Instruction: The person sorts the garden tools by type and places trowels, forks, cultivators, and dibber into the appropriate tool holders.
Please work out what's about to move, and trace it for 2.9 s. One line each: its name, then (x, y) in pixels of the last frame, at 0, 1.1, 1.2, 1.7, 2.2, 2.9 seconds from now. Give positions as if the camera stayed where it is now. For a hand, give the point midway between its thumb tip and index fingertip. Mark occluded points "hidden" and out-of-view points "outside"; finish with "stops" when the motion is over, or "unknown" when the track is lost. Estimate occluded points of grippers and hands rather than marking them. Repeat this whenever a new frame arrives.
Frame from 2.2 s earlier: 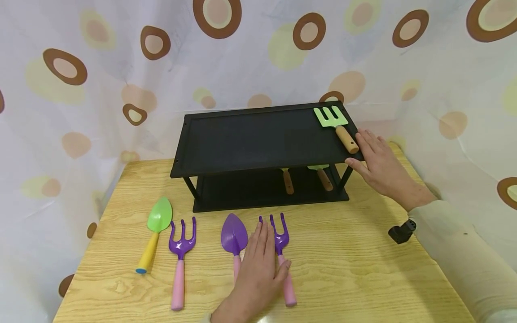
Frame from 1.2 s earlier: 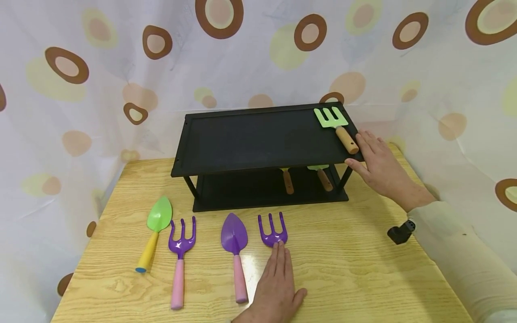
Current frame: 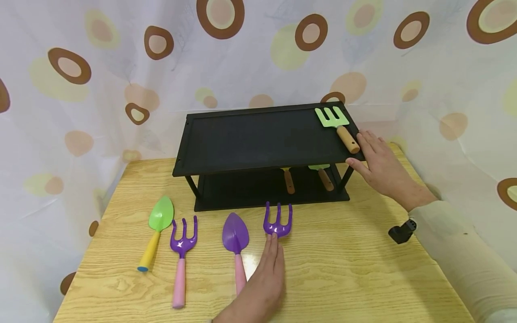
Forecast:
purple garden fork with pink handle: (276, 238) (293, 207) (294, 207) (296, 196) (290, 163) (287, 131)
left hand: (280, 254) (295, 228) (295, 228) (297, 216) (296, 185) (301, 149)

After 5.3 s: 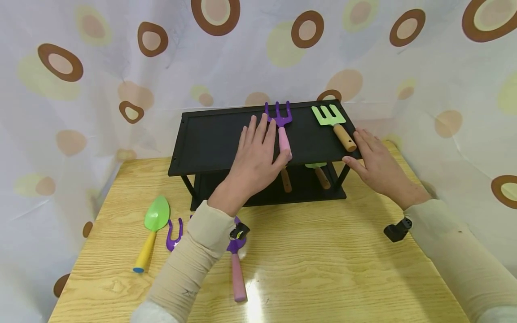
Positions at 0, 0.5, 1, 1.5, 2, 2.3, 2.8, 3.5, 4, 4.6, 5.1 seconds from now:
purple trowel with pink handle: (234, 250) (234, 250) (234, 250) (234, 250) (234, 250) (234, 250) (234, 250) (236, 246) (236, 246) (237, 247) (238, 237)
left hand: (287, 136) (274, 152) (258, 171) (249, 191) (244, 213) (245, 224) (251, 247) (250, 257) (247, 261) (246, 258) (247, 248)

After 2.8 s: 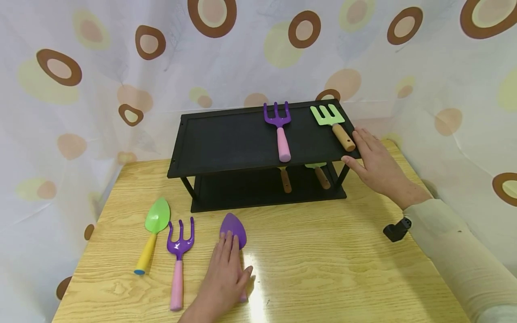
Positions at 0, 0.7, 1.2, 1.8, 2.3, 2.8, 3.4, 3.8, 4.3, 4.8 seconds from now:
purple trowel with pink handle: (236, 246) (235, 247) (234, 247) (236, 248) (237, 239) (236, 213) (241, 192) (246, 184) (251, 177) (254, 173)
left hand: (251, 247) (250, 258) (247, 262) (246, 259) (247, 249) (246, 223) (253, 199) (258, 192) (263, 186) (266, 185)

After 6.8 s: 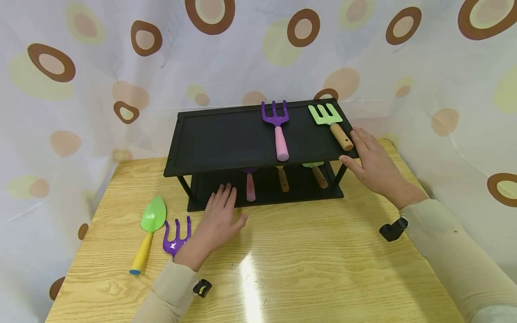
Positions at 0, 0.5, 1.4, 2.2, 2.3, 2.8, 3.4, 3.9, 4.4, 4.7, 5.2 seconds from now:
purple garden fork with pink handle: (174, 253) (174, 253) (174, 253) (174, 253) (174, 253) (176, 254) (174, 255) (168, 247) (156, 233) (152, 224) (141, 202)
left hand: (247, 199) (226, 212) unknown

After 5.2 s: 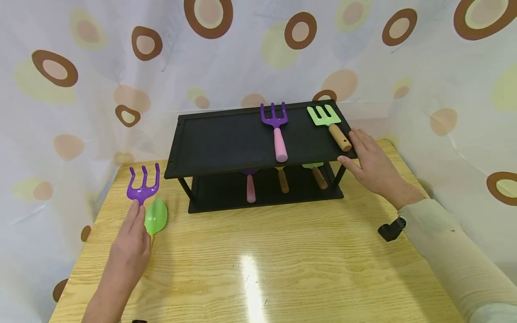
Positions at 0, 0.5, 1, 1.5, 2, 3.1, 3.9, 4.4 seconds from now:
purple garden fork with pink handle: (141, 203) (137, 183) (145, 162) (171, 146) (193, 137) (223, 132) stops
left hand: (154, 215) (151, 195) (161, 177) (184, 163) (205, 153) (235, 144) (242, 141) (240, 135)

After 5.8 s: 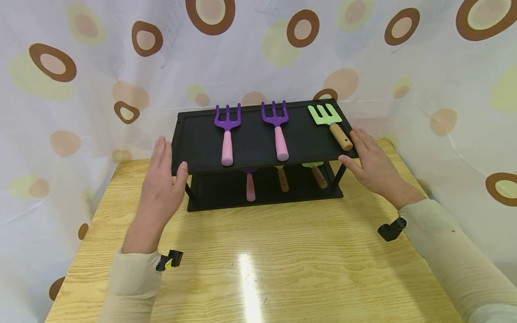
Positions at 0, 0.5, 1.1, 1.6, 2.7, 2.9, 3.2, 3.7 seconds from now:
left hand: (186, 153) (172, 169) (161, 188) (151, 204) (152, 226) (159, 230) (165, 235) (167, 238)

